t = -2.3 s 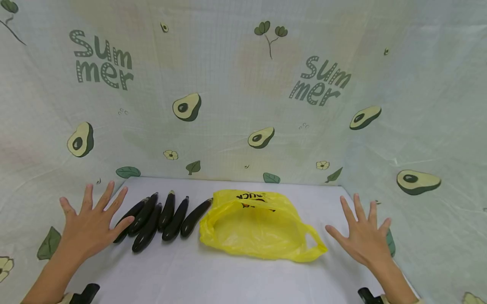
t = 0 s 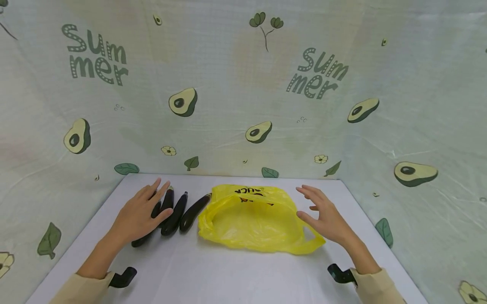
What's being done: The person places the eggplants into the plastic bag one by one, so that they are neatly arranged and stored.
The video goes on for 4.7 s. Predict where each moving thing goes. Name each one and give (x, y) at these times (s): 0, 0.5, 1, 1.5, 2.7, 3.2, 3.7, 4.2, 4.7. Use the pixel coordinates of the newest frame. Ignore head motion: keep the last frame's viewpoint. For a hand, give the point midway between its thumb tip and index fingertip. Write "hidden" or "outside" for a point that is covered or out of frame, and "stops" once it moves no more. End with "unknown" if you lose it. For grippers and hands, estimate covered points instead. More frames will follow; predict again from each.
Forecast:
dark purple eggplant: (194, 212) (194, 212) (194, 212) (194, 212) (195, 210) (195, 211) (196, 210) (195, 202) (191, 195)
dark purple eggplant: (176, 215) (176, 215) (176, 215) (176, 215) (176, 215) (187, 201) (178, 207) stops
left hand: (168, 199) (176, 206) (181, 211) (187, 215) (192, 221) (192, 221) (192, 219) (187, 211) (183, 204)
right hand: (299, 203) (293, 214) (289, 217) (287, 218) (291, 213) (292, 211) (291, 209) (291, 208) (293, 205)

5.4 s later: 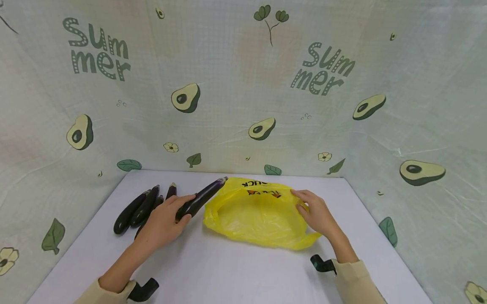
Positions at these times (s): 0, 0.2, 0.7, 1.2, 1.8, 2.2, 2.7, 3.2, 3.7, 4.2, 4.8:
dark purple eggplant: (201, 198) (204, 202) (218, 213) (222, 210) (226, 205) (227, 205) (226, 204) (228, 200) (226, 199) (223, 197) (222, 198)
left hand: (191, 209) (195, 212) (209, 223) (215, 219) (219, 214) (221, 214) (220, 212) (224, 206) (223, 206) stops

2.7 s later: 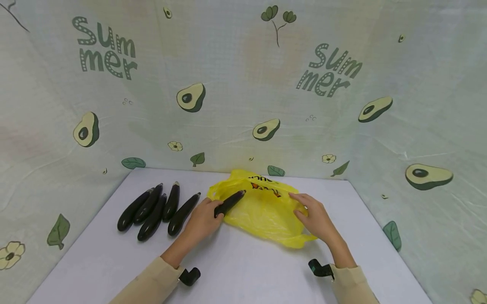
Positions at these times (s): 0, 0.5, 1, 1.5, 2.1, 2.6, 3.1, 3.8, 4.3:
dark purple eggplant: (229, 203) (232, 200) (230, 199) (226, 197) (225, 197) (227, 196) (229, 194) (235, 193) (235, 194)
left hand: (223, 211) (227, 205) (226, 206) (224, 203) (224, 203) (225, 201) (226, 200) (225, 198) (209, 196)

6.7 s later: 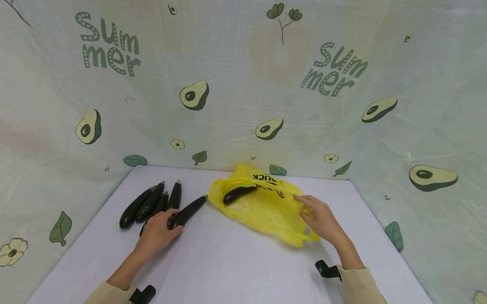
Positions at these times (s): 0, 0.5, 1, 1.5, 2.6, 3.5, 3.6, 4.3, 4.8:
dark purple eggplant: (186, 213) (189, 209) (192, 206) (196, 204) (231, 204) (243, 198) stops
left hand: (178, 223) (180, 220) (182, 216) (186, 215) (223, 214) (237, 205) (238, 204) (240, 202) (240, 201)

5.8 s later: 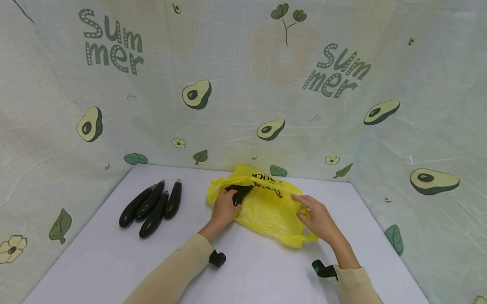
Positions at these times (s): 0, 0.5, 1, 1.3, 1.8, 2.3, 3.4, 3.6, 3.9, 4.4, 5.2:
dark purple eggplant: (174, 200) (174, 200) (174, 200) (174, 200) (174, 200) (174, 200) (175, 198) (175, 198) (177, 199) (183, 202) (186, 205)
left hand: (239, 201) (240, 199) (240, 201) (239, 201) (220, 196) (182, 192) (173, 204) (173, 204) (173, 207) (176, 211) (180, 214)

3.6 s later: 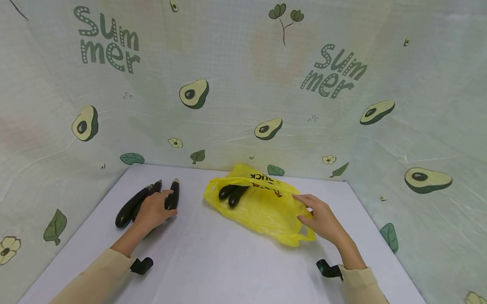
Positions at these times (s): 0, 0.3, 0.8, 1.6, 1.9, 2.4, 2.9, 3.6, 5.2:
dark purple eggplant: (172, 198) (174, 199) (181, 202) (183, 205) (183, 206) (184, 204) (195, 208) (214, 210) (246, 203)
left hand: (171, 204) (170, 207) (174, 211) (177, 214) (178, 214) (178, 213) (188, 216) (209, 218) (245, 209)

